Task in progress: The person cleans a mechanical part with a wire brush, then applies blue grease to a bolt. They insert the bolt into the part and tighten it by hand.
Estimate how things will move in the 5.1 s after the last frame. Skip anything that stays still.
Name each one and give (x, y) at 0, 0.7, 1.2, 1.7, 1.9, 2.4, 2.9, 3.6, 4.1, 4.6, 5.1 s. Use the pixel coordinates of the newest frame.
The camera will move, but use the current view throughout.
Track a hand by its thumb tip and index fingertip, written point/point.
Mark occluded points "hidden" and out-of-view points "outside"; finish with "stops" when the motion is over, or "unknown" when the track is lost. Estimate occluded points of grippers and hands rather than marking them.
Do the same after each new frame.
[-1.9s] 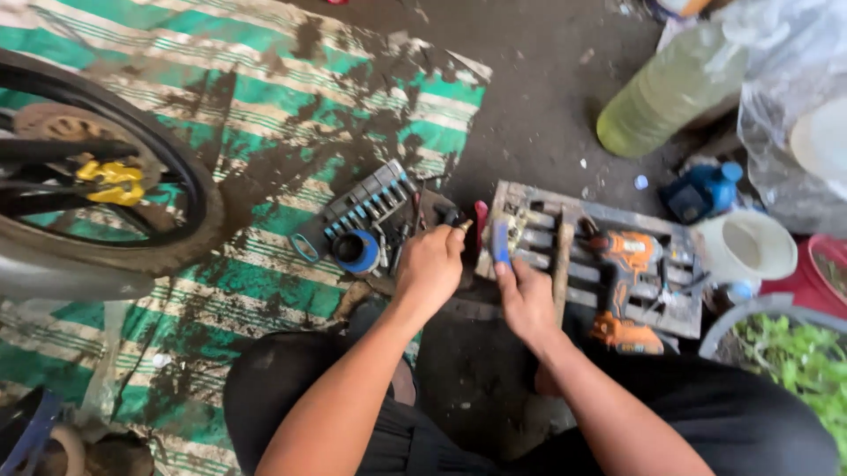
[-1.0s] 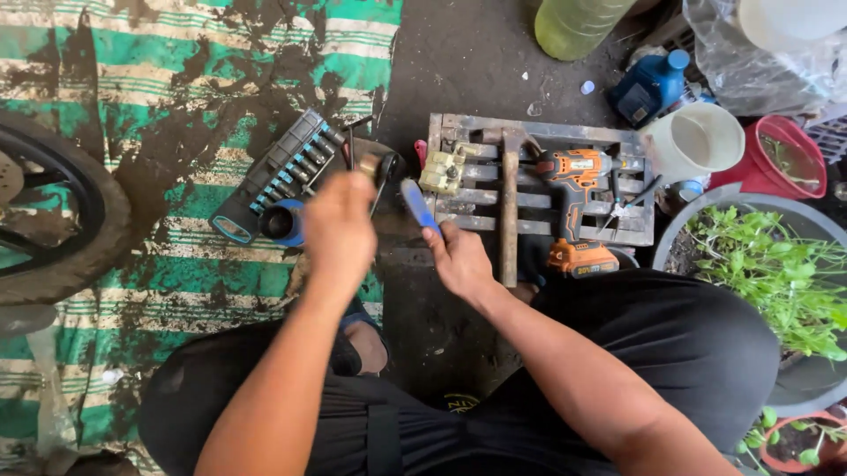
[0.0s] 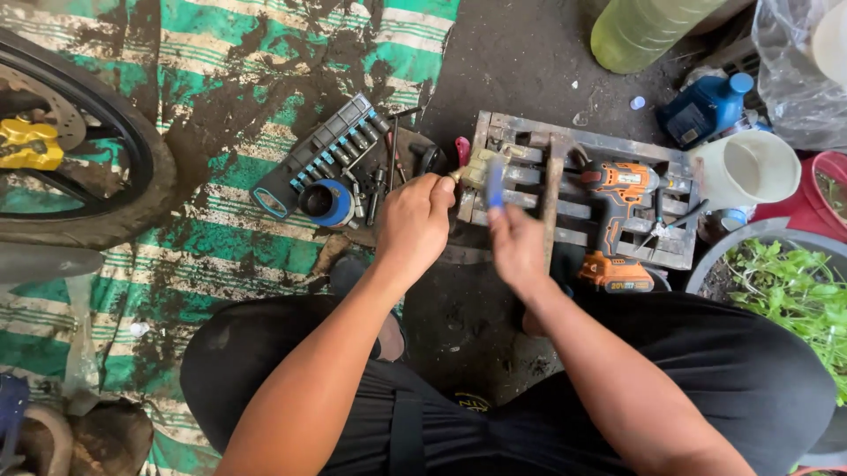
blue-handled wire brush: (495, 184) (519, 155) (487, 175) (499, 195) (555, 168) (572, 181) stops
gold brake caliper: (482, 165) (482, 165) (482, 165) (482, 165) (482, 165) (482, 165) (522, 158) (522, 127) (414, 176) (526, 184) (527, 194)
brass-colored caliper slide pin: (457, 176) (471, 194) (430, 161) (389, 129) (408, 149) (470, 219) hidden hidden hidden hidden hidden
left hand: (446, 178)/(451, 205) (465, 193)/(471, 227) (454, 194)/(456, 220) (392, 153)/(409, 171) (402, 155)/(417, 174) (472, 226)/(467, 223) (501, 196)/(477, 153) (486, 163)/(485, 113) (378, 169)/(414, 119) (540, 208)/(511, 169) (477, 154)/(460, 137)
right hand: (494, 214)/(492, 236) (492, 188)/(488, 180) (490, 205)/(484, 228) (500, 220)/(507, 233) (549, 203)/(563, 203) (490, 208)/(482, 208) (476, 254)/(474, 237) (481, 262)/(473, 252) (484, 257)/(474, 246) (494, 277)/(490, 273) (489, 285)/(481, 279)

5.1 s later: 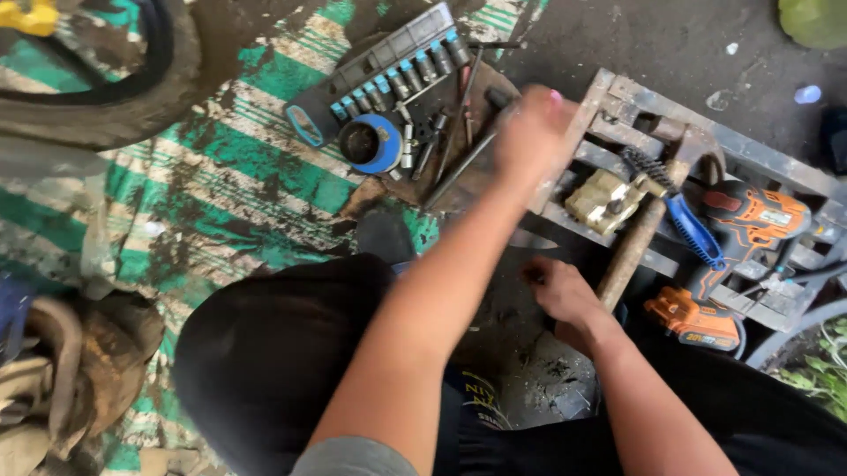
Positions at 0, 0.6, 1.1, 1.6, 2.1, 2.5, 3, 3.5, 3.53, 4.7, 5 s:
brass-colored caliper slide pin: hidden hidden (533, 232) (677, 297) (657, 310) (657, 309) (651, 315) (639, 314) (637, 314) (620, 352) (618, 347)
short metal bolt: hidden hidden hidden (580, 247) (598, 282) (604, 291) (600, 293) (594, 299) (593, 301) (609, 361) (610, 359)
left hand: (567, 136)/(549, 107) (445, 123)/(440, 118) (484, 70)/(486, 55) (576, 274)/(584, 241) (590, 295)/(598, 256) (590, 305)/(604, 272) (586, 304)/(596, 278) (586, 311)/(599, 290) (586, 313)/(598, 292) (637, 361)/(679, 362) (637, 366)/(671, 353)
right hand: (533, 288)/(525, 278) (528, 290)/(519, 283) (542, 250)/(538, 213) (654, 319)/(682, 298) (633, 321)/(654, 308) (640, 319)/(662, 307) (649, 320)/(669, 318) (642, 319)/(668, 313) (645, 318)/(670, 310) (641, 279)/(610, 291) (638, 278)/(592, 309)

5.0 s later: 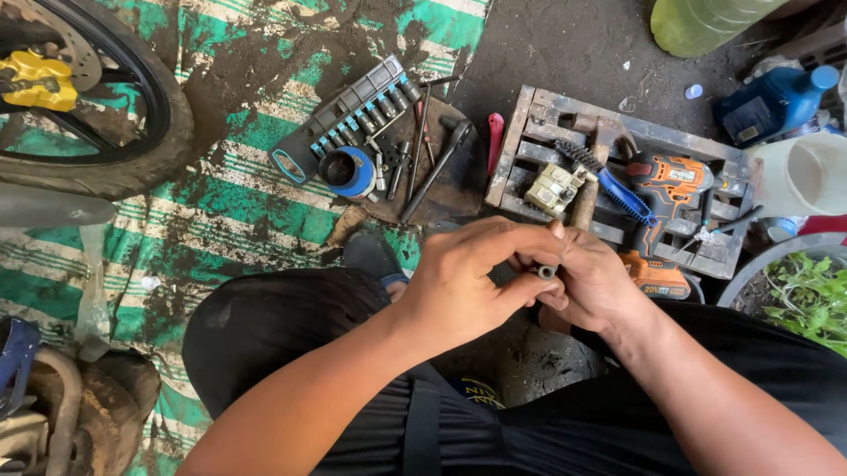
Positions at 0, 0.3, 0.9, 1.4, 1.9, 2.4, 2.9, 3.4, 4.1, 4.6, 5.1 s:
brass-colored caliper slide pin: (545, 271) (533, 250) (531, 235) (547, 237) (539, 234) (543, 237) (530, 237) (516, 246) (470, 174) hidden hidden
short metal bolt: (525, 263) (521, 247) (513, 220) (514, 222) (515, 224) (518, 225) (512, 227) (504, 239) (457, 185) hidden hidden
left hand: (551, 271)/(559, 239) (538, 258)/(542, 224) (518, 235)/(510, 196) (514, 235)/(507, 199) (517, 239)/(508, 202) (518, 237)/(508, 201) (516, 240)/(510, 210) (495, 241)/(498, 231) (459, 188)/(456, 182) (610, 195)/(613, 184) (555, 220)/(534, 164)
right hand: (559, 223)/(532, 258) (561, 232)/(526, 251) (557, 245)/(536, 227) (541, 245)/(540, 238) (550, 238)/(542, 244) (560, 226)/(538, 249) (543, 239)/(534, 255) (533, 234)/(516, 267) (650, 233)/(663, 202) (630, 229)/(633, 176) (662, 223)/(674, 205)

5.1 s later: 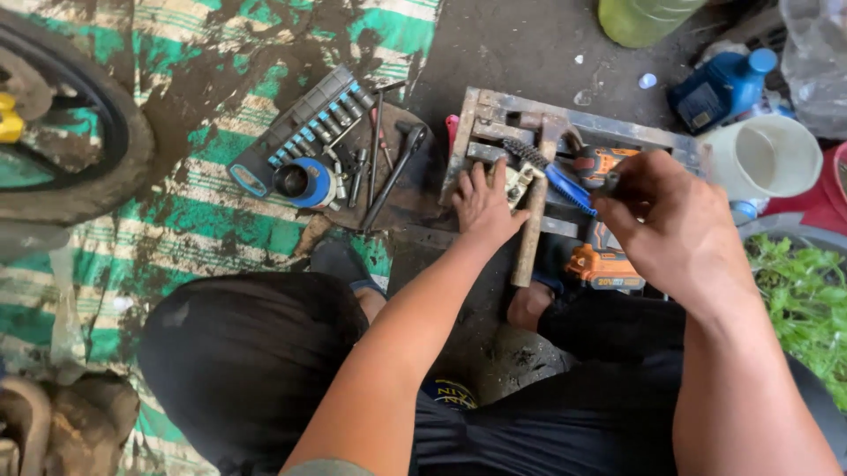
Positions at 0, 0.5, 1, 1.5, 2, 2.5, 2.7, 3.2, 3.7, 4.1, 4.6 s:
small black cup: (291, 180) (289, 169) (409, 182) (423, 191) stops
white tub of blue grease: (316, 189) (316, 189) (316, 189) (316, 189) (405, 148) (495, 209) (492, 222) (509, 193) (467, 169) (479, 176) (484, 183)
round blue lid: (306, 182) (306, 182) (306, 182) (306, 182) (387, 142) (469, 150) (478, 125) (504, 118) stops
left hand: (524, 210)/(500, 155) (331, 180)/(261, 162) (422, 200)/(407, 163) (356, 181)/(300, 157) (406, 172)/(384, 118) (494, 151)/(445, 125) (495, 141)/(445, 109) (454, 151)/(463, 94) (469, 190)/(449, 112) (447, 175)/(471, 145) (450, 182)/(485, 156)
right hand: (606, 208)/(618, 189) (535, 246)/(526, 203) (514, 247)/(505, 219) (521, 246)/(506, 221) (465, 256)/(494, 199) (481, 247)/(517, 189) (483, 261)/(508, 194) (492, 243)/(529, 162) (510, 246)/(530, 173) (485, 289)/(490, 200) (487, 282)/(489, 200)

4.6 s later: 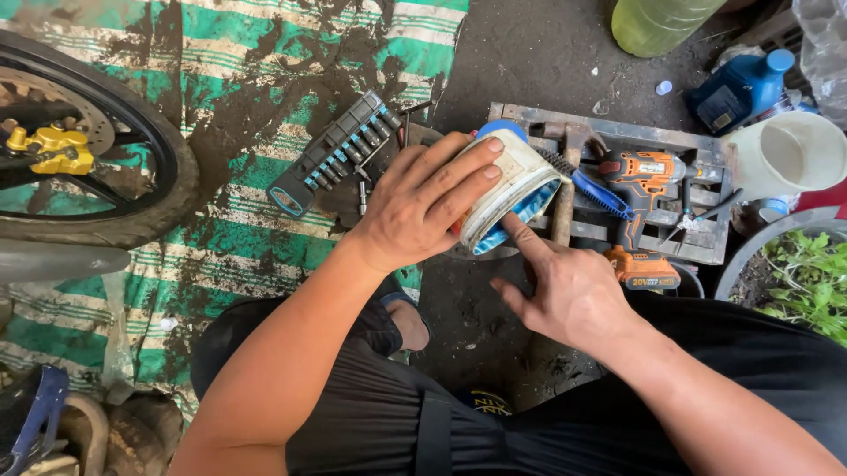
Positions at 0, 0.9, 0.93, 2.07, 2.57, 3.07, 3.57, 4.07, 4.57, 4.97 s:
brass-colored caliper slide pin: hidden hidden hidden (747, 200) (681, 211) (636, 209) (568, 285) (532, 216) (534, 225) (521, 219)
short metal bolt: hidden hidden hidden hidden hidden hidden (554, 257) (504, 196) (502, 201) (491, 196)
white tub of blue grease: (504, 189) (463, 148) (464, 144) (505, 134) stops
left hand: (472, 193)/(503, 167) (480, 178)/(426, 130) (480, 174)/(430, 128) (634, 209)/(632, 229) unknown
right hand: (510, 288)/(508, 211) (493, 364)/(498, 339) (500, 367)/(505, 339) outside/(820, 93) (825, 99)/(703, 111) (734, 129)/(605, 149) (619, 183)/(524, 184) (579, 276)/(554, 206) (563, 292)/(534, 215) (564, 286)/(546, 205)

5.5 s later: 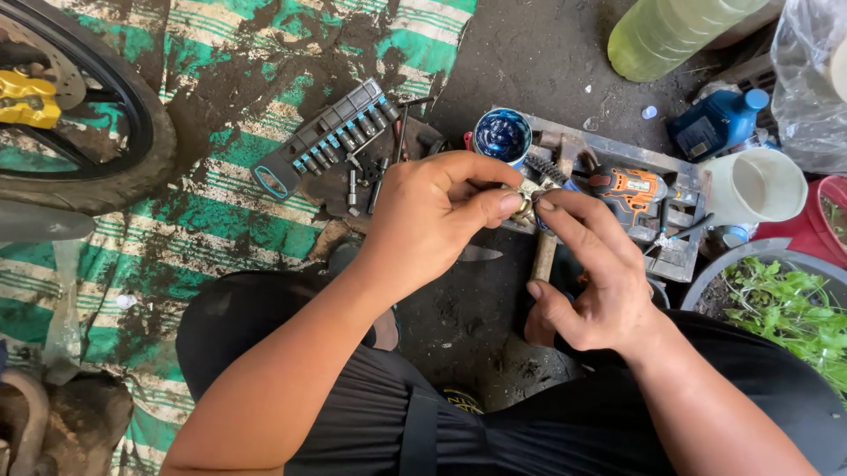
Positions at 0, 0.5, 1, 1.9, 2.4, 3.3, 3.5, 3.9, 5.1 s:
brass-colored caliper slide pin: (536, 218) (535, 201) (550, 221) (541, 212) (541, 213) (563, 256) (558, 250) (546, 231) (537, 208)
short metal bolt: (516, 201) (513, 191) (528, 207) (520, 202) (530, 210) (547, 238) (540, 232) (526, 217) (514, 193)
left hand: (509, 205)/(516, 185) (506, 190)/(506, 181) (508, 211)/(523, 198) (501, 206)/(512, 191) (519, 216)/(523, 203) (523, 238)/(539, 242) (511, 229)/(529, 232) (506, 215)/(521, 213) (489, 192)/(508, 183)
right hand: (538, 290)/(540, 209) (547, 280)/(558, 208) (562, 287)/(540, 210) (520, 263)/(555, 204) (520, 256)/(551, 205) (538, 292)/(538, 265) (545, 296)/(549, 289) (585, 285)/(561, 228) (555, 269)/(548, 233)

